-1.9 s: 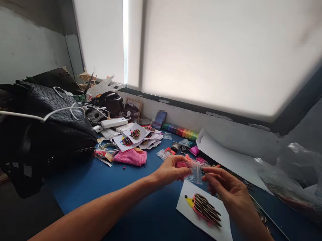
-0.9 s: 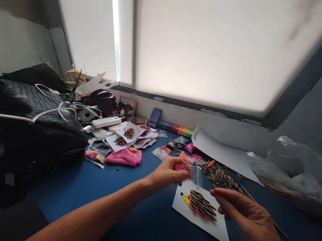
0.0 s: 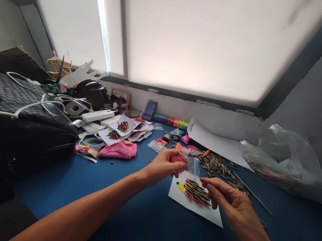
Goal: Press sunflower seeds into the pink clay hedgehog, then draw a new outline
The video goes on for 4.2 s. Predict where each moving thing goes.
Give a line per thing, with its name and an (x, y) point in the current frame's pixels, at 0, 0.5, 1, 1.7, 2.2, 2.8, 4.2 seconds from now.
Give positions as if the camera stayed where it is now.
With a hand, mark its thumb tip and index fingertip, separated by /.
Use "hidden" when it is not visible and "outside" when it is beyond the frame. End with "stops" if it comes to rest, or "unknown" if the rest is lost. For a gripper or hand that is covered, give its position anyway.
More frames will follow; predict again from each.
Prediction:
small clear zip bag of pink clay: (188, 165) (188, 165) (188, 166) (189, 165) (189, 165) (189, 165) (192, 181)
left hand: (190, 167)/(188, 165) (190, 166)/(188, 164) (190, 166)/(187, 165) (190, 165)/(188, 163) (190, 166)/(189, 164) (190, 166)/(188, 164) (190, 180)/(195, 179)
right hand: (206, 183)/(199, 181) (205, 182)/(203, 183) (204, 184)/(200, 180) (198, 185)/(195, 185) (200, 184)/(199, 187) (197, 188)/(192, 184) (201, 185)/(203, 187)

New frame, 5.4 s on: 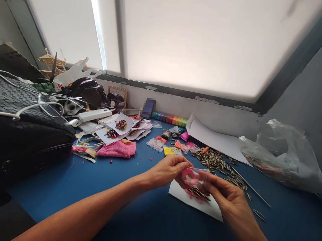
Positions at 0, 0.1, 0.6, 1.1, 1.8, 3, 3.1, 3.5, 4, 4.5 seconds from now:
small clear zip bag of pink clay: (194, 178) (194, 180) (196, 181) (195, 181) (194, 185) (192, 166) (188, 173) (181, 205) (177, 188) (177, 201)
tiny pink clay ball: hidden hidden hidden hidden hidden (214, 175) (214, 175) (201, 184) hidden hidden
left hand: (197, 168)/(195, 172) (195, 166)/(191, 174) (195, 176)/(189, 179) (193, 174)/(190, 179) (199, 183)/(192, 184) (185, 170)/(192, 165) (184, 169)/(190, 171) (208, 193)/(196, 202) (199, 176)/(195, 187) (202, 183)/(202, 203)
right hand: (203, 180)/(195, 173) (203, 181)/(197, 174) (203, 182)/(197, 175) (200, 182)/(195, 183) (195, 187)/(187, 186) (211, 176)/(208, 177) (211, 176)/(208, 177) (199, 189)/(197, 188) (202, 186)/(198, 183) (204, 187)/(200, 182)

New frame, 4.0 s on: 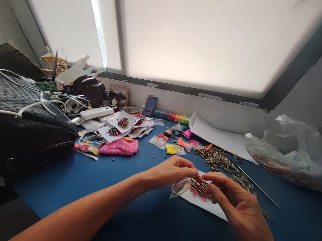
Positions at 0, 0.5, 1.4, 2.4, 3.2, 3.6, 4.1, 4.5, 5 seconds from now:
small clear zip bag of pink clay: (181, 187) (180, 200) (179, 178) (183, 177) (184, 178) (184, 178) (189, 176) (197, 179) (198, 184)
tiny pink clay ball: hidden hidden (209, 180) (210, 184) (208, 184) (208, 185) (209, 187) hidden hidden
left hand: (204, 174)/(199, 186) (207, 181)/(206, 202) (196, 157)/(199, 174) (195, 156)/(197, 173) (196, 157)/(198, 173) (195, 157)/(197, 174) (196, 158)/(197, 172) (200, 168)/(197, 168) (205, 173)/(200, 174)
right hand: (207, 185)/(202, 181) (209, 185)/(204, 181) (210, 180)/(207, 180) (209, 183)/(206, 184) (207, 185)/(206, 188) (207, 183)/(204, 185) (213, 182)/(212, 187) (211, 187)/(211, 194) (206, 187)/(206, 191)

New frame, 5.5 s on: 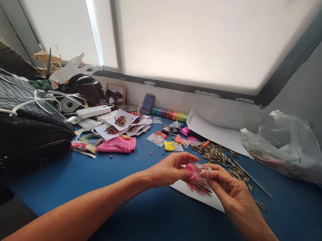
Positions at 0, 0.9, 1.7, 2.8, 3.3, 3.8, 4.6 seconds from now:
small clear zip bag of pink clay: (198, 175) (197, 178) (199, 174) (183, 190) (176, 205) (175, 192) (176, 197)
left hand: (198, 178)/(200, 163) (197, 180)/(193, 167) (195, 177)/(194, 166) (194, 177)/(196, 177) (214, 183)/(217, 199) (209, 175)/(199, 178) (208, 174)/(197, 193)
right hand: (204, 175)/(197, 177) (199, 185)/(192, 179) (202, 182)/(202, 186) (206, 172)/(207, 177) (211, 188)/(206, 172) (203, 189)/(200, 166) (202, 184)/(198, 182)

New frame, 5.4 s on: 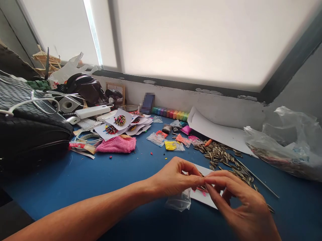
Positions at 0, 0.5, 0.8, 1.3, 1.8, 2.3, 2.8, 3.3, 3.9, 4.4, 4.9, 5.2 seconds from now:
small clear zip bag of pink clay: (180, 200) (176, 192) (174, 183) (172, 182) (173, 183) (174, 183) (173, 183) (173, 183) (175, 192) (172, 189) stops
left hand: (211, 183)/(204, 190) (205, 174)/(208, 174) (197, 168)/(200, 171) (204, 163)/(193, 169) (204, 163)/(198, 171) (204, 159)/(194, 168) (202, 160)/(196, 168) (203, 161)/(196, 168) (210, 179)/(204, 169) (205, 168)/(203, 167) (204, 167)/(203, 167) (204, 165)/(203, 167)
right hand: (206, 185)/(202, 184) (218, 174)/(214, 173) (211, 177)/(209, 186) (210, 175)/(210, 181) (209, 178)/(207, 179) (205, 172)/(204, 173) (199, 167)/(195, 170) (198, 168)/(194, 168) (202, 181)/(196, 178) (208, 183)/(210, 187) (205, 184)/(207, 187) (206, 183)/(208, 189)

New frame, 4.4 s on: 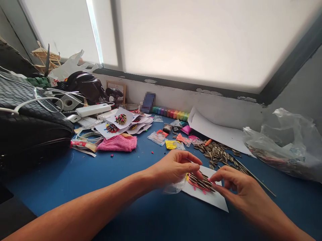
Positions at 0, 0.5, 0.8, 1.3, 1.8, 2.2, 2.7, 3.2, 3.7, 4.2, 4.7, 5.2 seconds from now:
small clear zip bag of pink clay: (174, 187) (174, 185) (174, 185) (192, 169) (194, 170) (200, 175) (203, 176) (221, 160) (199, 149) (199, 155) stops
left hand: (207, 167)/(204, 166) (206, 166)/(204, 166) (205, 164)/(204, 166) (193, 156)/(194, 153) (193, 161)/(195, 155) (194, 168)/(197, 158) (208, 163)/(200, 170) (178, 156)/(183, 155) (181, 160)/(184, 158) (181, 158)/(181, 158) (177, 158)/(180, 161) (175, 156)/(179, 158)
right hand: (208, 181)/(210, 185) (206, 182)/(208, 186) (207, 181)/(208, 188) (210, 176)/(209, 182) (215, 183)/(209, 188) (208, 177)/(205, 186) (212, 170)/(214, 187) (226, 162)/(225, 158) (207, 150)/(203, 145) (213, 161)/(209, 165) (209, 171)/(214, 176) (204, 170)/(201, 173)

